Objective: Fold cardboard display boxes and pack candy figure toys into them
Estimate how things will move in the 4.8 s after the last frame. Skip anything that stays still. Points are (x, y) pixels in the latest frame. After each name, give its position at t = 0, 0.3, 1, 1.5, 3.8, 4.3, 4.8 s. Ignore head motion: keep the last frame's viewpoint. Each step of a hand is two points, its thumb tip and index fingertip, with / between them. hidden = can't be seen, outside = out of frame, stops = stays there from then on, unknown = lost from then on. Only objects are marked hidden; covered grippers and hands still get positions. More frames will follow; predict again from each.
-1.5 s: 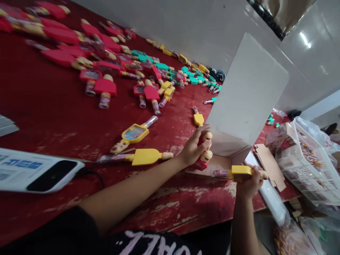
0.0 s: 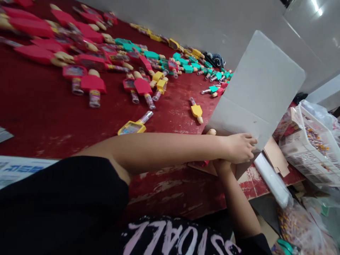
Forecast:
yellow candy figure toy: hidden hidden (198, 200) (236, 167) hidden hidden (232, 153)
yellow candy figure toy: (132, 128) (132, 128) (132, 128) (132, 128) hidden hidden (211, 200)

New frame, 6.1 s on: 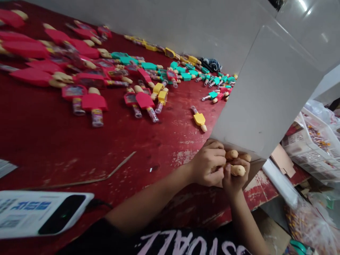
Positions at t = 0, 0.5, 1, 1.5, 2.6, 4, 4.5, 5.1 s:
yellow candy figure toy: (234, 171) (228, 169) (224, 167) stops
yellow candy figure toy: (199, 119) (199, 119) (199, 119) (177, 122) (218, 241) (239, 171) stops
yellow candy figure toy: (163, 96) (163, 96) (163, 96) (163, 96) (163, 96) (163, 96) (165, 92) (169, 161)
yellow candy figure toy: (158, 89) (158, 89) (158, 89) (158, 89) (158, 89) (158, 89) (158, 89) (171, 147)
left hand: (223, 168)/(218, 170) (228, 173)/(236, 164) unknown

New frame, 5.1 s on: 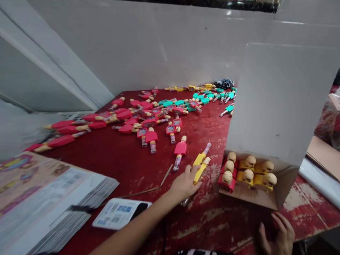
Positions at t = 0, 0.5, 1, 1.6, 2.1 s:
yellow candy figure toy: (199, 174) (201, 231) (304, 226) (278, 216) (273, 186)
yellow candy figure toy: (199, 161) (193, 200) (232, 228) (250, 208) (251, 183)
left hand: (199, 180)/(199, 167) (203, 228)/(191, 228) (215, 232)/(215, 238) (252, 223)/(243, 226) (258, 203)/(249, 192)
right hand: (262, 221)/(272, 214) outside/(222, 210) (308, 220)/(323, 227) (281, 215)/(285, 221) (262, 186)/(272, 176)

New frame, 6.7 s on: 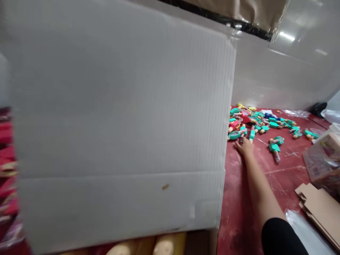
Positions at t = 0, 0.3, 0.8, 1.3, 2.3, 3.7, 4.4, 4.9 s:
cardboard display box: (127, 205) (127, 205) (127, 205) (127, 205) outside hidden hidden hidden
teal candy figure toy: (235, 135) (235, 135) (236, 158) (238, 196) hidden hidden hidden hidden
teal candy figure toy: hidden (244, 133) (242, 133) (249, 178) hidden hidden hidden hidden
teal candy figure toy: (252, 133) (252, 133) (252, 133) (261, 178) outside stops
right hand: (236, 141)/(242, 137) (233, 146)/(243, 134) (232, 138)/(238, 135) (238, 198)/(239, 181) unknown

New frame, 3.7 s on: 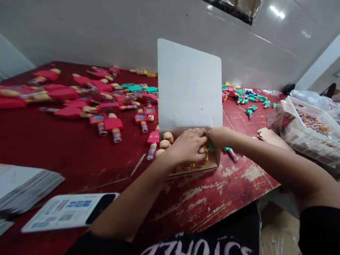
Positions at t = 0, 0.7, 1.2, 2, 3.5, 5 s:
teal candy figure toy: (228, 149) (228, 149) (225, 152) (219, 155) (209, 143) (209, 143)
teal candy figure toy: (236, 141) (236, 141) (236, 141) (236, 141) (240, 137) (212, 151)
left hand: (204, 153)/(204, 146) (204, 157)/(215, 142) (210, 156)/(219, 138) (209, 156)/(219, 139) (205, 149)/(217, 136) (144, 149)/(125, 123)

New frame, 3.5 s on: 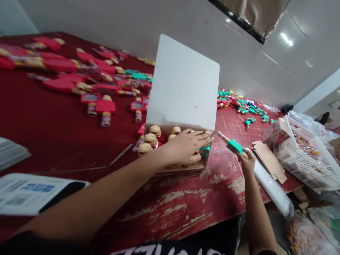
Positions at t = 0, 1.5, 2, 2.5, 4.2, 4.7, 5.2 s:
cardboard display box: (178, 135) (178, 138) (197, 172) (194, 177) (196, 184) (187, 203) (185, 203)
yellow candy figure toy: (175, 133) (175, 133) (194, 156) hidden hidden hidden hidden
yellow candy figure toy: hidden (188, 137) (209, 160) hidden hidden hidden hidden
yellow candy figure toy: hidden (171, 144) (191, 168) hidden hidden hidden hidden
yellow candy figure toy: hidden (188, 145) (207, 171) hidden hidden hidden hidden
yellow candy figure toy: (192, 157) (192, 157) (204, 189) hidden hidden hidden hidden
yellow candy figure toy: hidden (171, 156) (185, 189) hidden hidden hidden hidden
teal candy figure toy: (206, 145) (206, 145) (223, 164) hidden hidden hidden hidden
teal candy figure toy: (204, 152) (204, 152) (223, 174) hidden hidden hidden hidden
teal candy figure toy: (235, 147) (204, 156) (221, 190) hidden hidden hidden hidden
left hand: (197, 153)/(212, 142) (132, 142)/(119, 111) unknown
right hand: (238, 152)/(240, 151) (212, 149)/(214, 126) (229, 174)/(234, 144) (224, 204)/(222, 174) unknown

